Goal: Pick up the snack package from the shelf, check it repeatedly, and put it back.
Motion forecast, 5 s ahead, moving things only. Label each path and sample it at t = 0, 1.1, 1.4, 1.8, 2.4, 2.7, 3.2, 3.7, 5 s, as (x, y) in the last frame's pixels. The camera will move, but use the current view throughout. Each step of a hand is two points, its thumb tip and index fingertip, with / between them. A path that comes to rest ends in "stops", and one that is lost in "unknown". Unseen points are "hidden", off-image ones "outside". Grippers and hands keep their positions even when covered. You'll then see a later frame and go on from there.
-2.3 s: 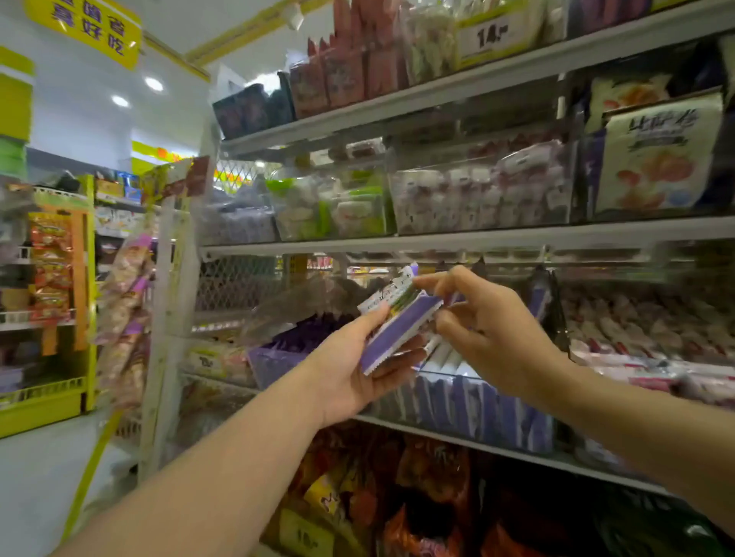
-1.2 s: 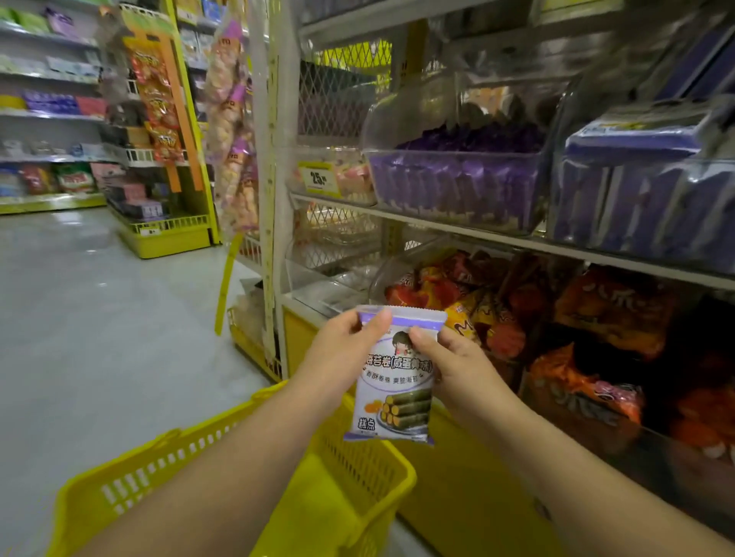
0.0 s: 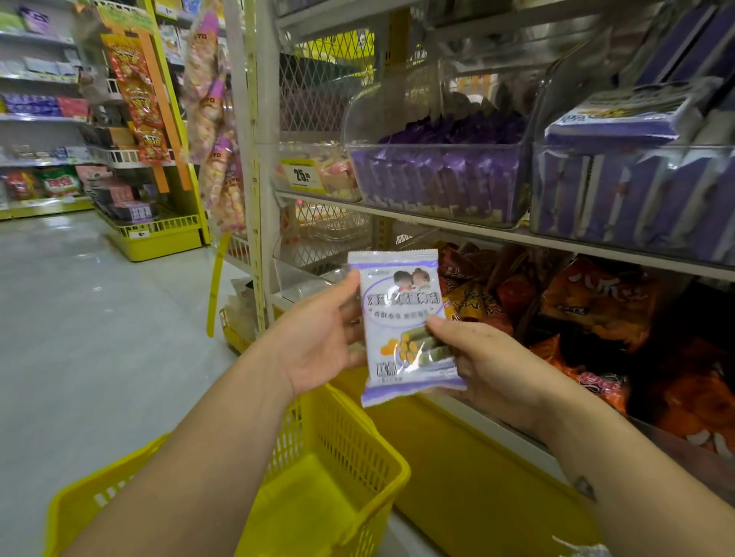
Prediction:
white and purple snack package: (404, 326) (397, 307) (390, 302) (371, 297) (393, 299) (401, 286) (427, 282) (401, 291) (486, 187)
left hand: (363, 275)/(391, 288) (394, 301)/(408, 279) (382, 307)/(378, 270) (350, 306)/(350, 272) (394, 285)/(370, 261) (407, 296)/(362, 240) (417, 324)/(418, 287) (402, 332)/(403, 293) (451, 234)/(438, 171)
right hand: (423, 318)/(393, 339) (419, 332)/(421, 288) (415, 339)/(412, 285) (414, 336)/(420, 310) (437, 309)/(414, 300) (432, 315)/(417, 301) (434, 300)/(425, 274) (412, 324)/(405, 278) (500, 265)/(494, 228)

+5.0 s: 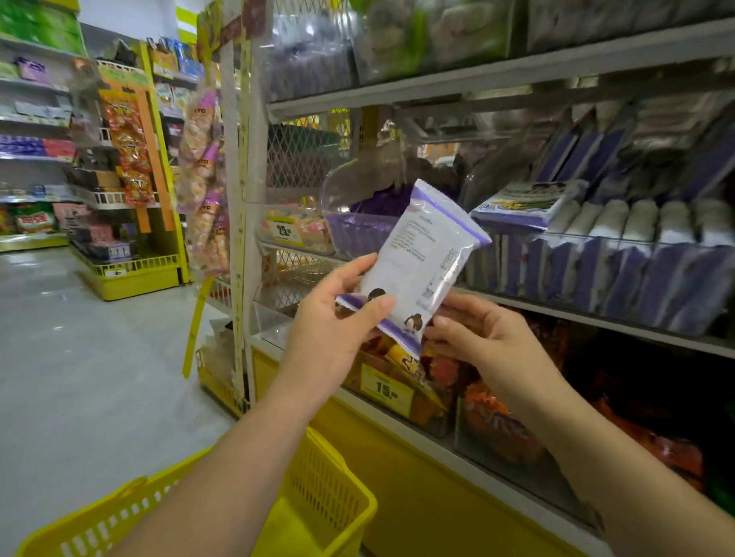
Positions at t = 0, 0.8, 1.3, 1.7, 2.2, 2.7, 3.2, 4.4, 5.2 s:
white and purple snack package: (416, 264) (468, 190) (467, 179) (487, 176) (488, 172) (584, 141) (551, 156) (552, 155) (559, 153)
white and purple snack package: (528, 202) (515, 193) (522, 147) (524, 144) (516, 145) stops
left hand: (391, 297)/(382, 254) (479, 184)/(481, 135) (479, 160)/(476, 120) (505, 155)/(503, 119) (520, 168)/(513, 137) (614, 134)/(611, 104) (559, 159)/(559, 127) (539, 166)/(533, 138) (543, 163)/(544, 131)
right hand: (430, 318)/(424, 292) (497, 219)/(494, 194) (509, 163)/(506, 152) (518, 151)/(518, 128) (605, 161)/(613, 140) (618, 179)/(586, 157) (575, 172)/(569, 127) (586, 174)/(584, 148) (580, 187)/(593, 189)

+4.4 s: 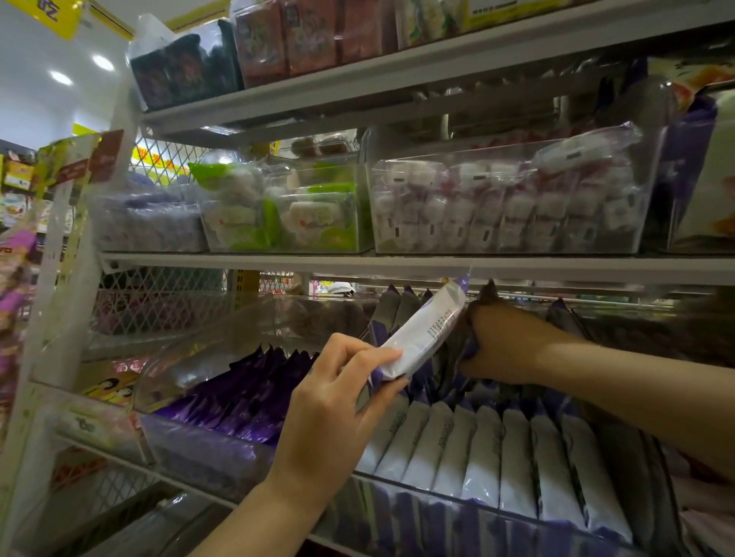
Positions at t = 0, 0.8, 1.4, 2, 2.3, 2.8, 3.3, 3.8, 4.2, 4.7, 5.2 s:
white and purple snack package: (423, 333) (428, 332) (450, 326) (428, 351) (436, 348) (437, 346) (445, 324) (445, 324) (445, 324) (445, 324) hidden
white and purple snack package: (562, 327) (562, 327) (562, 327) (562, 327) (562, 327) (562, 327) (622, 353) (664, 348) (538, 550) outside outside
left hand: (400, 382)/(390, 348) (405, 376)/(400, 344) (467, 370)/(452, 341) (415, 355)/(427, 308) (378, 357)/(412, 316) (408, 354)/(426, 301) (489, 377)/(502, 364) (491, 357)/(500, 367) (389, 350)/(431, 368) outside outside
right hand: (456, 365)/(451, 332) (453, 378)/(466, 373) (454, 379)/(459, 314) (442, 350)/(424, 303) (460, 391)/(429, 314) (458, 348)/(448, 319) (564, 363)/(553, 363) (561, 318)/(540, 317) (451, 442)/(426, 402) outside outside

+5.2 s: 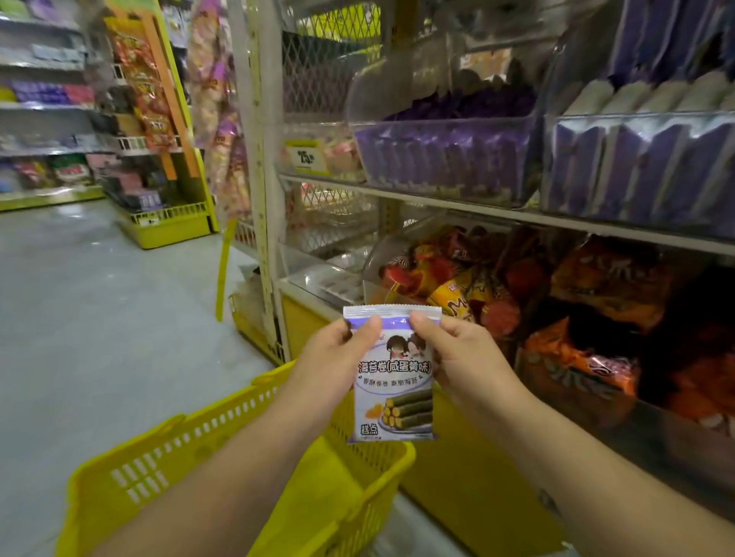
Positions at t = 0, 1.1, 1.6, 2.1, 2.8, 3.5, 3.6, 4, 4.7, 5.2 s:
white and purple snack package: (393, 373) (405, 353) (391, 325) (380, 348) (373, 323) (375, 316) (379, 318) (399, 327) (378, 362) (417, 309)
left hand: (380, 318)/(393, 328) (379, 346)/(399, 329) (396, 335)/(379, 288) (378, 344)/(403, 309) (353, 328)/(357, 292) (353, 325)/(336, 296) (355, 326)/(346, 298) (394, 365)/(394, 314) (349, 347)/(363, 358) (394, 335)/(400, 291)
right hand: (409, 317)/(393, 329) (426, 351)/(397, 369) (405, 329)/(379, 328) (380, 382)/(393, 297) (381, 378)/(383, 325) (403, 346)/(392, 323) (418, 324)/(388, 324) (402, 338)/(389, 317) (386, 372)/(360, 353) (431, 318)/(402, 297)

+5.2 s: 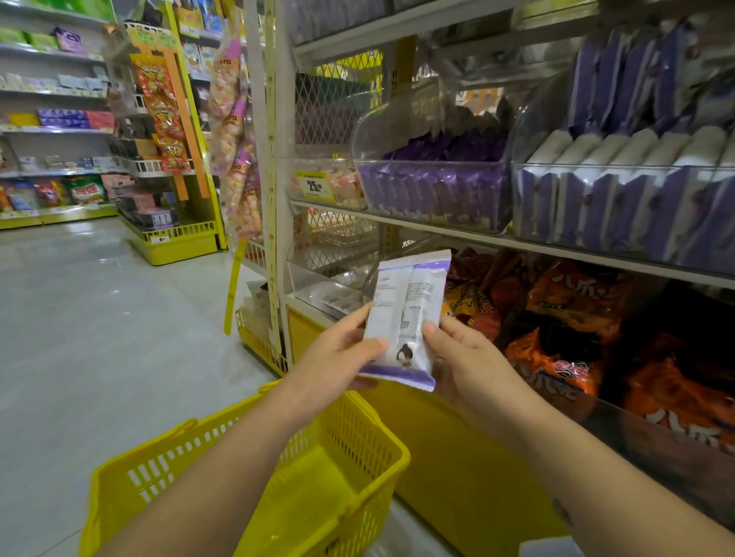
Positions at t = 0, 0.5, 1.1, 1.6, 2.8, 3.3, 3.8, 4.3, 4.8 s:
white and purple snack package: (407, 319) (525, 141) (698, 43) (682, 54) (687, 73) (691, 61) (695, 51) (707, 72) (707, 72)
left hand: (386, 340)/(392, 304) (528, 154)/(532, 91) (690, 56)/outside (723, 18)/(707, 0) (715, 94)/outside (689, 110)/(688, 107) (700, 101)/(686, 117) (717, 96)/outside outside
right hand: (417, 326)/(394, 309) (538, 192)/(580, 97) outside outside/(700, 87) outside/(720, 110) outside/(699, 136) outside outside outside

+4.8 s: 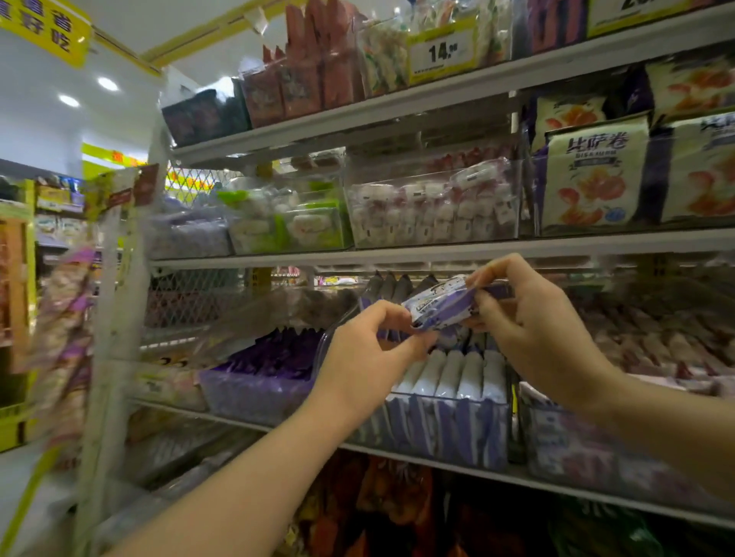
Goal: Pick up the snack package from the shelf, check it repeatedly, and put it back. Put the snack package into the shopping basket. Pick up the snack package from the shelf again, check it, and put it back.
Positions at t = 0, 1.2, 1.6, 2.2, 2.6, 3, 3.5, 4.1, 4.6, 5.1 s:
white and purple snack package: (446, 303) (142, 512) outside outside outside outside outside hidden hidden hidden
left hand: (437, 335)/(422, 327) outside outside outside outside outside (257, 471)/(283, 448) (439, 334)/(449, 317) (423, 326)/(432, 303) (421, 346)/(429, 312)
right hand: (473, 292)/(472, 288) (195, 543)/(175, 545) outside outside outside outside (308, 487)/(297, 477) (472, 327)/(468, 331) (473, 344)/(466, 346) (473, 291)/(469, 297)

